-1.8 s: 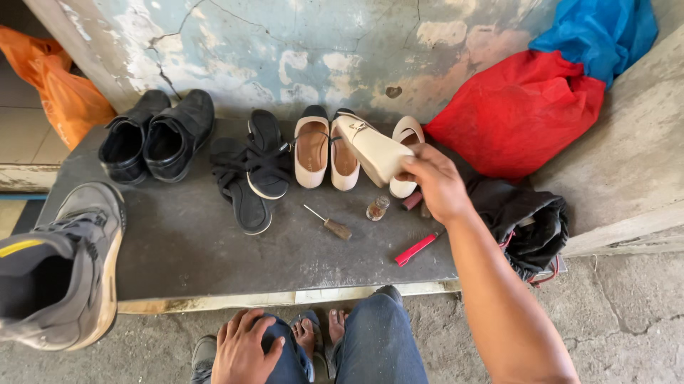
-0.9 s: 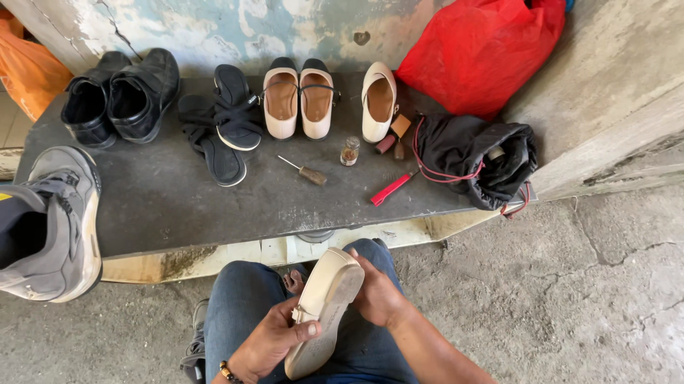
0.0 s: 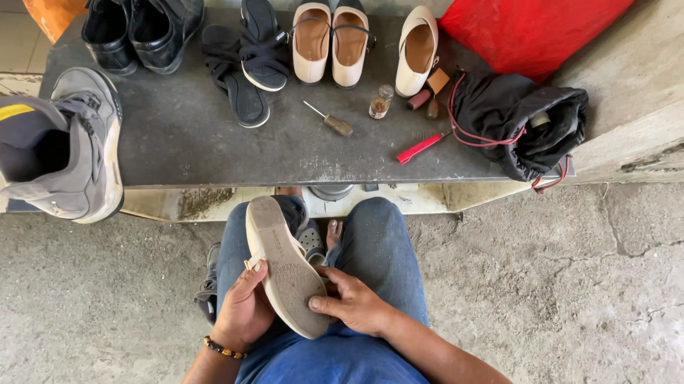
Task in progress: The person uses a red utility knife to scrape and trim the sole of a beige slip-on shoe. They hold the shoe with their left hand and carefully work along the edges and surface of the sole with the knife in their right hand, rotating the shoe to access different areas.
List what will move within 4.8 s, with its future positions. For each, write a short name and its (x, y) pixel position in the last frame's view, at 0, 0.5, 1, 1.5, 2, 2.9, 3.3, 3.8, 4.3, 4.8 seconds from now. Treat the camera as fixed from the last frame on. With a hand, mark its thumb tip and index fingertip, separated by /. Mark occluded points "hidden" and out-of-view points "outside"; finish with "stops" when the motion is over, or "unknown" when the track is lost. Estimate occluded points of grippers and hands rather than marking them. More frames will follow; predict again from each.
beige slip-on shoe: (285, 267) (294, 268) (320, 231) (309, 209) (325, 210) (328, 219) (325, 217) stops
red utility knife: (420, 147) (420, 147) (420, 147) (420, 147) (422, 154) (399, 214) (380, 223) (375, 206) (353, 193) (349, 191)
left hand: (266, 268)/(290, 254) (271, 263)/(298, 253) (301, 245)/(327, 223) (292, 216)/(318, 203) (314, 215)/(325, 207) (318, 228)/(326, 217) (319, 229)/(326, 219) (319, 230)/(327, 220) (321, 225)/(327, 219) (321, 224)/(326, 218)
right hand: (313, 308)/(306, 277) (315, 312)/(310, 284) (354, 283)/(355, 240) (387, 183)/(384, 175) (420, 169)/(424, 156) (385, 215)/(374, 217) (356, 233)/(353, 227) (371, 202)/(349, 209) (329, 193)/(329, 186) (326, 192)/(326, 187)

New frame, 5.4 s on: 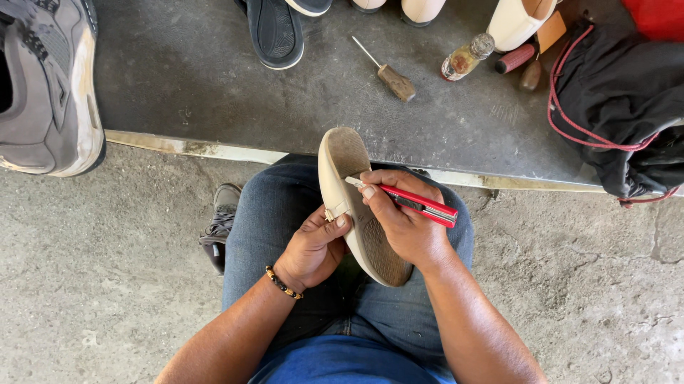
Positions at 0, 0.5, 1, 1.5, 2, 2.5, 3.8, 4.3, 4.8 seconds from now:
beige slip-on shoe: (355, 207) (355, 207) (355, 208) (355, 207) (354, 205) (354, 204) (441, 308) (404, 280) (403, 292)
red utility knife: (405, 199) (408, 203) (411, 211) (414, 219) (418, 231) (422, 245) (508, 257) (534, 311) (524, 325)
left hand: (353, 220)/(358, 214) (353, 220)/(360, 213) (352, 221)/(359, 212) (350, 223)/(358, 213) (349, 223)/(357, 212) (349, 224)/(357, 212) (406, 284)/(412, 267) (395, 316)/(397, 285) (409, 310)/(415, 289)
right hand: (367, 193)/(366, 186) (369, 194)/(369, 188) (374, 203)/(371, 196) (376, 211)/(374, 203) (381, 222)/(380, 216) (385, 233)/(384, 224) (478, 230)/(460, 202) (516, 281)/(490, 245) (470, 295)/(469, 278)

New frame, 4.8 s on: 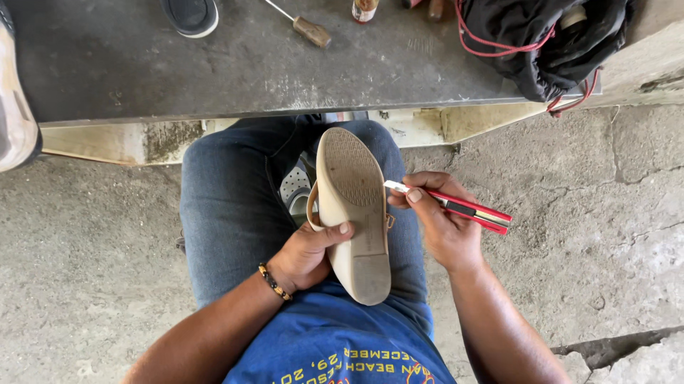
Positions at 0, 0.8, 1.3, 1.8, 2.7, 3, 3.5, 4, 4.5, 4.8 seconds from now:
red utility knife: (451, 205) (437, 212) (438, 215) (440, 224) (443, 221) (441, 223) (443, 232) (445, 241) (447, 249) (449, 256)
right hand: (407, 198)/(406, 185) (400, 200)/(398, 191) (402, 201)/(400, 192) (405, 210)/(401, 203) (407, 205)/(403, 196) (407, 208)/(404, 199) (410, 213)/(408, 205) (409, 221)/(405, 214) (410, 232)/(405, 224) (411, 241)/(407, 231)

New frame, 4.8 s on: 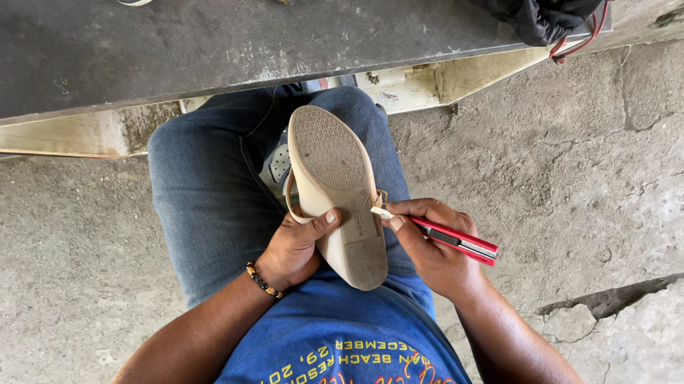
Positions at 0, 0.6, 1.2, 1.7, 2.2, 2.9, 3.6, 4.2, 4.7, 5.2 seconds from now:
beige slip-on shoe: (338, 197) (336, 197) (336, 196) (337, 195) (338, 194) (342, 196) (363, 206) (326, 241) (324, 203) (330, 197)
red utility knife: (438, 233) (444, 250) (441, 229) (439, 235) (444, 244) (410, 206) (431, 186) (548, 203) (410, 198) (388, 189)
left hand: (345, 211)/(350, 196) (345, 212)/(350, 196) (343, 209)/(347, 192) (344, 210)/(347, 192) (345, 211)/(347, 193) (351, 208)/(354, 202) (350, 208)/(358, 202) (290, 224)/(310, 179) (254, 149)/(277, 123) (306, 188)/(314, 165)
right hand: (397, 218)/(392, 209) (403, 241)/(397, 232) (395, 220)/(392, 210) (396, 226)/(392, 215) (402, 239)/(396, 231) (410, 223)/(413, 222) (400, 193)/(380, 162) (508, 190)/(490, 174) (380, 201)/(360, 184) (355, 190)/(344, 180)

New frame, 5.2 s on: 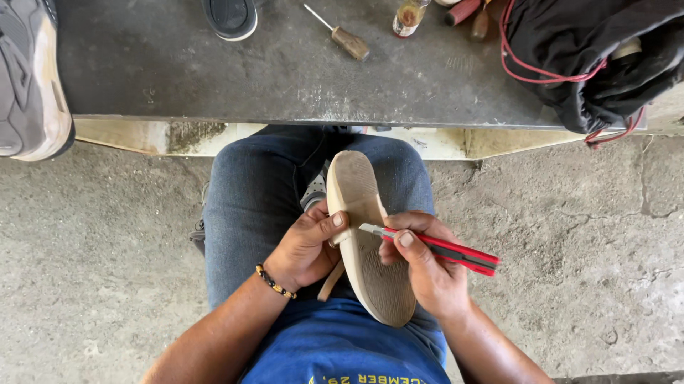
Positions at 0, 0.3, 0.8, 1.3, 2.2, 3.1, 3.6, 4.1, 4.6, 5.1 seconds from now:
red utility knife: (433, 246) (429, 232) (421, 233) (421, 243) (444, 261) (446, 233) (441, 233) (446, 243) (449, 255) (456, 263)
left hand: (347, 227)/(356, 206) (348, 220)/(362, 210) (348, 224)/(358, 212) (349, 228)/(357, 216) (349, 226)/(359, 213) (360, 232)/(374, 210) (359, 234)/(372, 211) stops
right hand: (401, 242)/(391, 230) (392, 221)/(386, 218) (385, 220)/(383, 210) (384, 231)/(383, 222) (407, 249)/(402, 242) (411, 217)/(410, 208) (405, 216)/(405, 210) (410, 224)/(409, 218) (412, 241)/(412, 234) (415, 252)/(415, 245)

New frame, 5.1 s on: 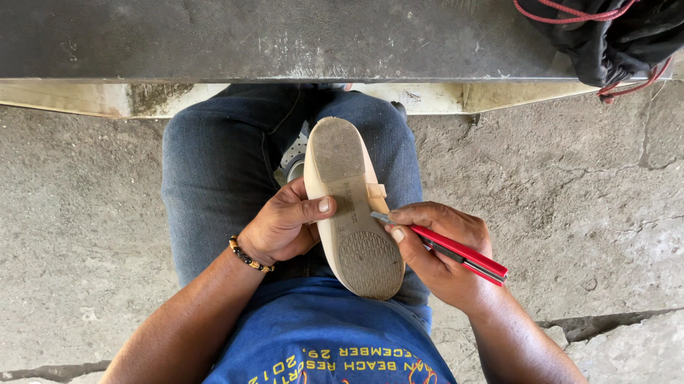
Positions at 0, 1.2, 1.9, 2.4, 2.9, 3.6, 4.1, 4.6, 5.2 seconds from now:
beige slip-on shoe: (352, 208) (353, 207) (380, 273) (378, 208) (377, 221) stops
red utility knife: (444, 246) (466, 269) (482, 216) (473, 207) (450, 217) (445, 226) (445, 235) (446, 244) (456, 244)
left hand: (338, 208)/(349, 184) (340, 204)/(352, 184) (363, 262)/(379, 263) (370, 218)/(375, 202) (367, 208)/(373, 197) (365, 209)/(372, 204) stops
right hand: (398, 234)/(398, 226) (419, 256)/(420, 252) (455, 203)/(443, 187) (435, 191)/(423, 176) (406, 206)/(403, 192) (398, 207)/(400, 198) (402, 216)/(400, 208) (405, 226)/(405, 220) (410, 235)/(408, 226)

